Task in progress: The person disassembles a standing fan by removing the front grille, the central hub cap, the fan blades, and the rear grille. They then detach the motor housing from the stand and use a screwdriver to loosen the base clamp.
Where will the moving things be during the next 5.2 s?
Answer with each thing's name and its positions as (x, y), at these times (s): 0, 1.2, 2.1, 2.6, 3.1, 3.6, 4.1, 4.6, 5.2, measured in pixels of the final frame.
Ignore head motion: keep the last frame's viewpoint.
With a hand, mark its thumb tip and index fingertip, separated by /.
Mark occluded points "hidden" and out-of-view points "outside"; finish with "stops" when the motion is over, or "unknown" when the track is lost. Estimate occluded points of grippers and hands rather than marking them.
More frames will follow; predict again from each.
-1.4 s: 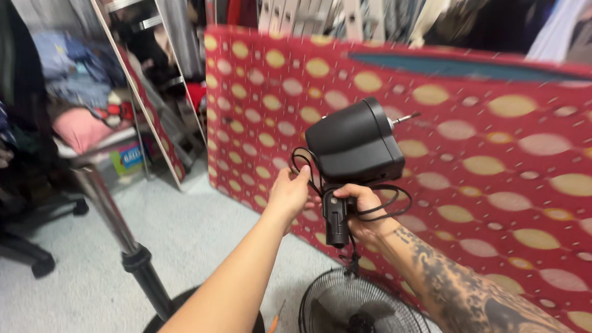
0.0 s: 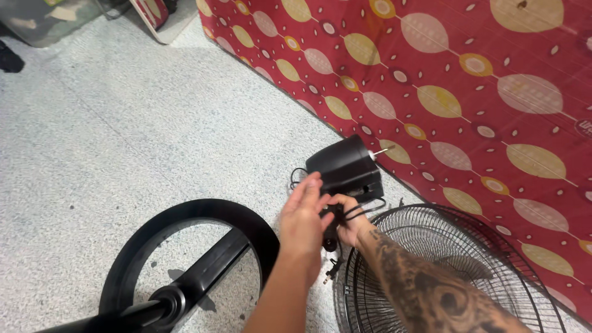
black fan motor housing with cord: (344, 171) (343, 183) (351, 206) stops
left hand: (311, 183)/(318, 174) (315, 184)/(315, 175) (321, 187)/(322, 176) (367, 152)/(374, 111) unknown
right hand: (332, 198)/(324, 202) (352, 222)/(344, 223) (314, 279)/(306, 272) (480, 183)/(457, 151) unknown

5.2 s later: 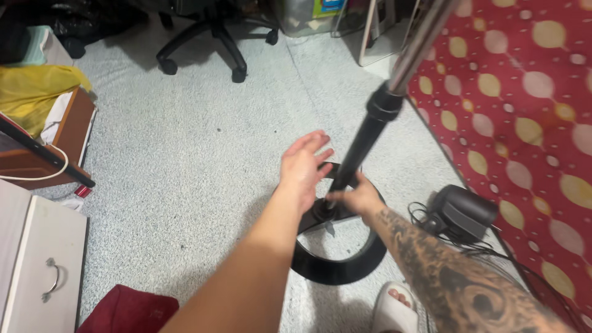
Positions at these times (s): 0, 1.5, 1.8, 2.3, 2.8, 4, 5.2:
orange-handled screwdriver: hidden (345, 117) (337, 114) (390, 169) (427, 132) (381, 114) (366, 127)
black fan stand with pole and round base: (349, 171) (355, 158) (356, 163) (353, 142) (332, 115) (336, 105) (333, 108)
left hand: (318, 138)/(323, 132) (362, 205)/(350, 188) (369, 188)/(367, 195) (376, 155)/(366, 159) (347, 121)/(349, 131) (356, 118)/(355, 112) (350, 132)/(351, 122)
right hand: (326, 196)/(345, 170) (337, 167)/(337, 164) (344, 177)/(342, 166) (390, 174)/(386, 163) (418, 135)/(393, 139) (380, 116)/(372, 107) (368, 124)/(358, 117)

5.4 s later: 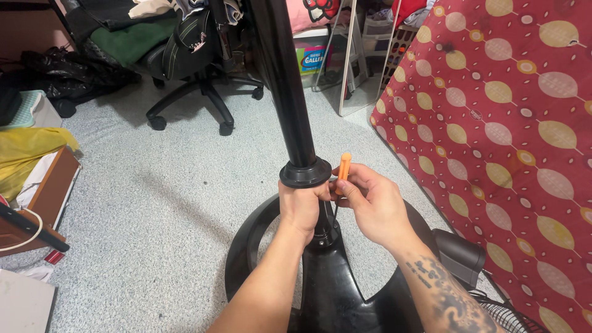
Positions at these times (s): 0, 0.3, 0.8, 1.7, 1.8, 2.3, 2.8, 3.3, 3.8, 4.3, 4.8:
orange-handled screwdriver: (341, 183) (342, 186) (340, 184) (340, 191) (341, 194) (340, 196) (341, 189) stops
black fan stand with pole and round base: (305, 171) (307, 173) (304, 171) (314, 172) (316, 176) (316, 177) (311, 172) (309, 172) (309, 173) (303, 171) (302, 170)
left hand: (325, 189)/(326, 181) (328, 192)/(329, 181) (324, 190)/(325, 180) (330, 197)/(331, 186) (331, 198)/(334, 187) (333, 200)/(336, 187) (329, 193)/(331, 182) (328, 192)/(331, 175) stops
right hand: (342, 182)/(332, 174) (342, 183)/(333, 177) (341, 183)/(332, 175) (341, 169)/(339, 155) (340, 172)/(340, 159) (340, 172)/(338, 158) (339, 170)/(336, 150) (342, 171)/(335, 150) (340, 174)/(341, 151) (337, 174)/(339, 150) (340, 172)/(336, 146)

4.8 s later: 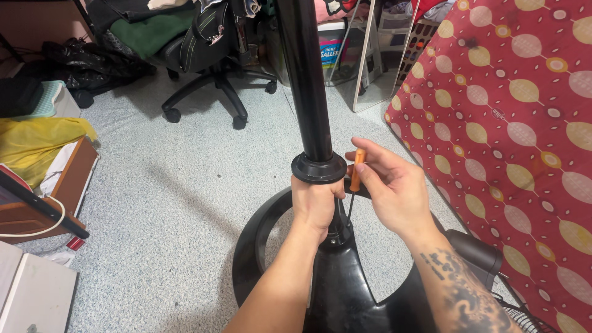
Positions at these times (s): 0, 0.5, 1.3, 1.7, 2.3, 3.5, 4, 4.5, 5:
orange-handled screwdriver: (355, 185) (357, 183) (358, 182) (357, 185) (353, 183) (366, 190) (383, 189) (383, 185) (379, 182)
black fan stand with pole and round base: (319, 165) (317, 164) (316, 163) (318, 163) (319, 161) (333, 172) (342, 171) (342, 166) (337, 167)
left hand: (341, 187)/(341, 175) (340, 184)/(338, 176) (340, 183)/(337, 175) (340, 184)/(338, 175) (342, 181)/(340, 171) (357, 190)/(355, 181) (365, 185)/(362, 183) (364, 185)/(362, 177) (358, 183)/(357, 176)
right hand: (357, 167)/(354, 141) (364, 161)/(361, 136) (366, 159)/(361, 138) (353, 164)/(358, 143) (351, 162)/(353, 141) (370, 169)/(365, 152) (383, 169)/(387, 149) (379, 166)/(387, 148) (376, 166)/(382, 143)

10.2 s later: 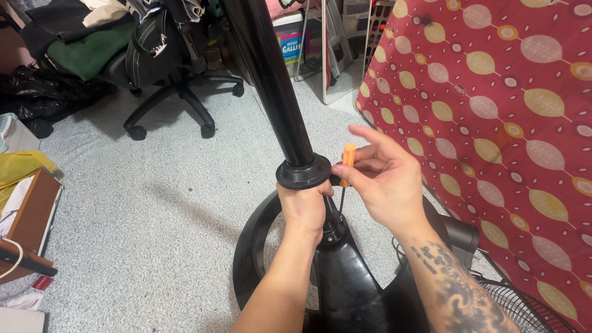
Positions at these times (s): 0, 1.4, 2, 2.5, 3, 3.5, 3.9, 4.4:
orange-handled screwdriver: (345, 179) (357, 183) (349, 192) (356, 196) (356, 193) (346, 189) (357, 190) (362, 186)
black fan stand with pole and round base: (302, 169) (298, 168) (296, 167) (296, 166) (291, 159) (292, 160) (291, 157) (285, 157)
left hand: (328, 186)/(326, 175) (323, 183)/(319, 178) (321, 181)/(318, 178) (321, 181)/(318, 177) (316, 173)/(313, 171) (316, 173)/(313, 169) (317, 169)/(313, 167) (316, 167)/(307, 161)
right hand: (338, 170)/(351, 129) (339, 212)/(339, 196) (334, 215)/(333, 212) (333, 219)/(338, 216) (333, 211)/(335, 201) (337, 204)/(334, 203) (336, 202)/(340, 200) (338, 198)/(344, 197)

